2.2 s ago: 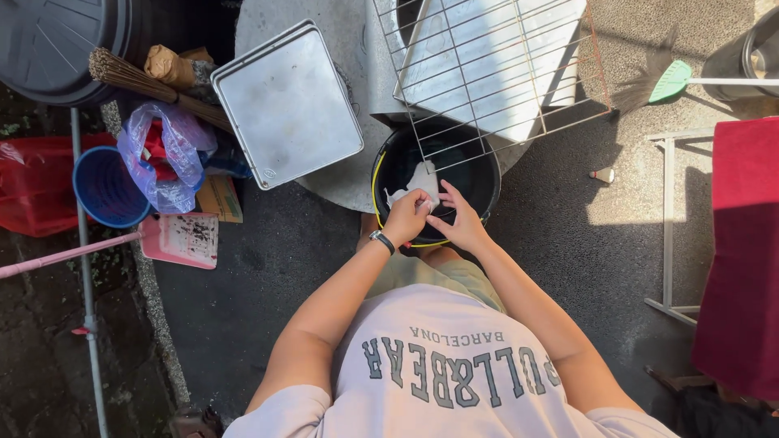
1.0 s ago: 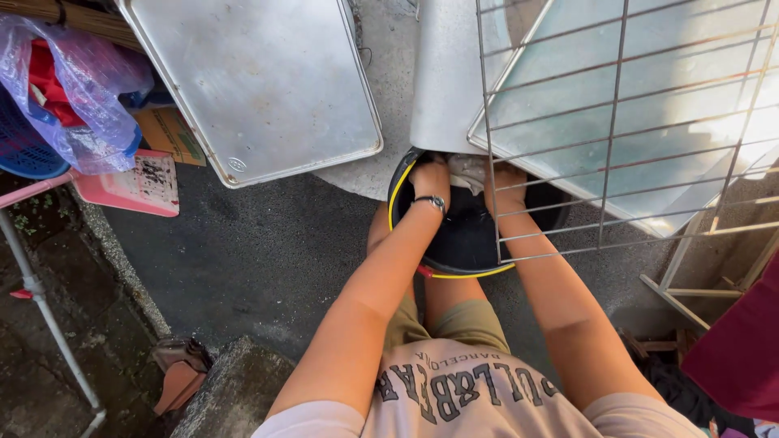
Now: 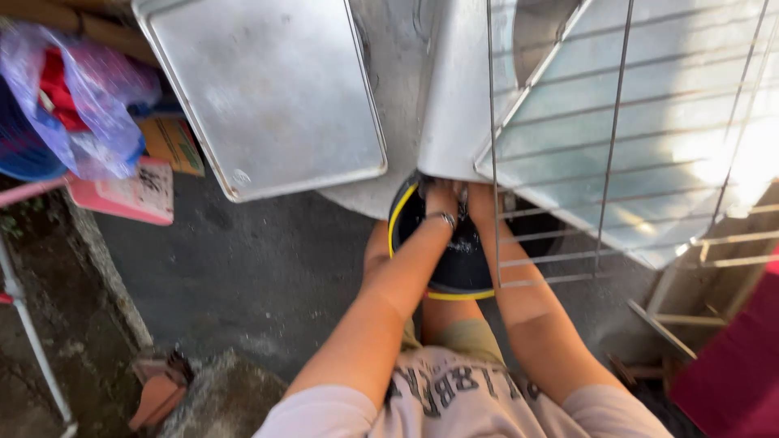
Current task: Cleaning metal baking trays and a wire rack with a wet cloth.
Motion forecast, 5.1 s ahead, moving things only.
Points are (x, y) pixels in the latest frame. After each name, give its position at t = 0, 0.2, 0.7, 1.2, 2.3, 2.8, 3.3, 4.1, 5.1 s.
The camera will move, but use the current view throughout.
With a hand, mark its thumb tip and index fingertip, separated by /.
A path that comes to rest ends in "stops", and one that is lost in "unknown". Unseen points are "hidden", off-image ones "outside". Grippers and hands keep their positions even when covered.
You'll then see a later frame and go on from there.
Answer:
light grey cloth: (460, 192) (455, 193) (457, 207) (460, 223) hidden (442, 226) (443, 259) (453, 307) (368, 275)
left hand: (455, 205)/(459, 178) (437, 201)/(431, 192) (439, 179)/(454, 205) (454, 200)/(466, 211) (455, 210)/(453, 214) (436, 248)/(429, 220) (434, 262)/(451, 248) (429, 307)/(441, 309) (431, 311)/(396, 279)
right hand: (473, 177)/(473, 170) (465, 201)/(468, 180) (441, 200)/(444, 193) (462, 208)/(464, 206) (468, 177)/(463, 184) (444, 226)/(447, 216) (456, 258)/(459, 255) (480, 298)/(483, 293) (372, 282)/(392, 240)

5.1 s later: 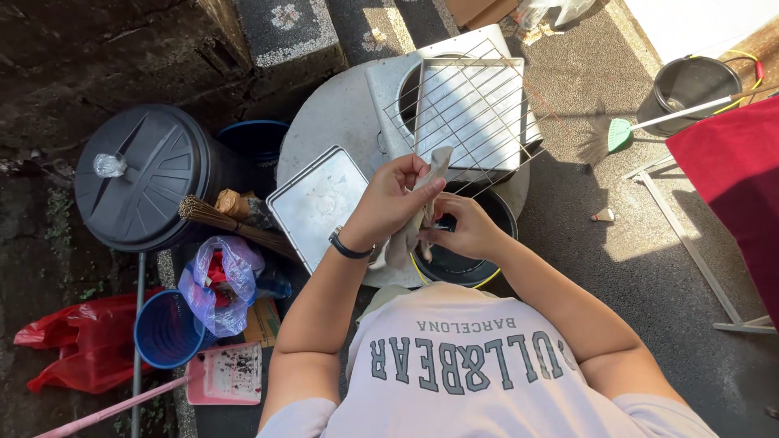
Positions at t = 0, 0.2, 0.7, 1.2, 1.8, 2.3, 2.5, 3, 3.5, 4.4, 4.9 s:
light grey cloth: (416, 213) (410, 197) (442, 199) (452, 187) (476, 182) (492, 164) (496, 179) (491, 204) (518, 199) (573, 171) (563, 172)
metal wire rack: (465, 125) (465, 125) (465, 125) (465, 125) (465, 125) (465, 125) (465, 125) (465, 125) (479, 135) (512, 169) (479, 196)
left hand: (440, 184)/(423, 187) (398, 154)/(398, 162) (404, 176)/(411, 181) (415, 182)/(394, 159) (421, 165)/(414, 159) (465, 145)/(490, 145) (482, 173)/(461, 137) (473, 178)/(482, 183) (411, 115)/(399, 120) (418, 189)/(445, 184) (374, 192)/(414, 172)
right hand: (423, 236)/(423, 211) (452, 188)/(428, 187) (487, 171)/(480, 185) (509, 160)/(527, 140) (545, 136)/(536, 135) (489, 156)/(510, 131) (517, 153)/(515, 138) (503, 178)/(491, 180) (528, 177)/(526, 178) (580, 144)/(582, 142) (570, 138)/(560, 152)

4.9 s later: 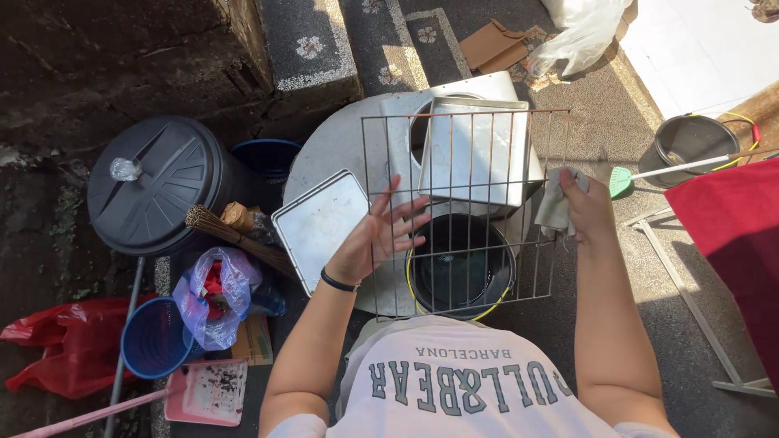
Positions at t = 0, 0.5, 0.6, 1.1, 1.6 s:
light grey cloth: (557, 202) (584, 149) (579, 138) (444, 138) (553, 131)
metal wire rack: (463, 213) (463, 208) (482, 218) (468, 211) (449, 207)
left hand: (367, 203)/(409, 188) (386, 225)/(409, 189) (398, 230)/(418, 195) (406, 235)/(421, 201) (383, 229)/(391, 190)
right hand: (566, 170)/(556, 183) (622, 132)/(628, 122) (578, 118)/(597, 91) (437, 158)/(442, 116) (596, 130)/(585, 107)

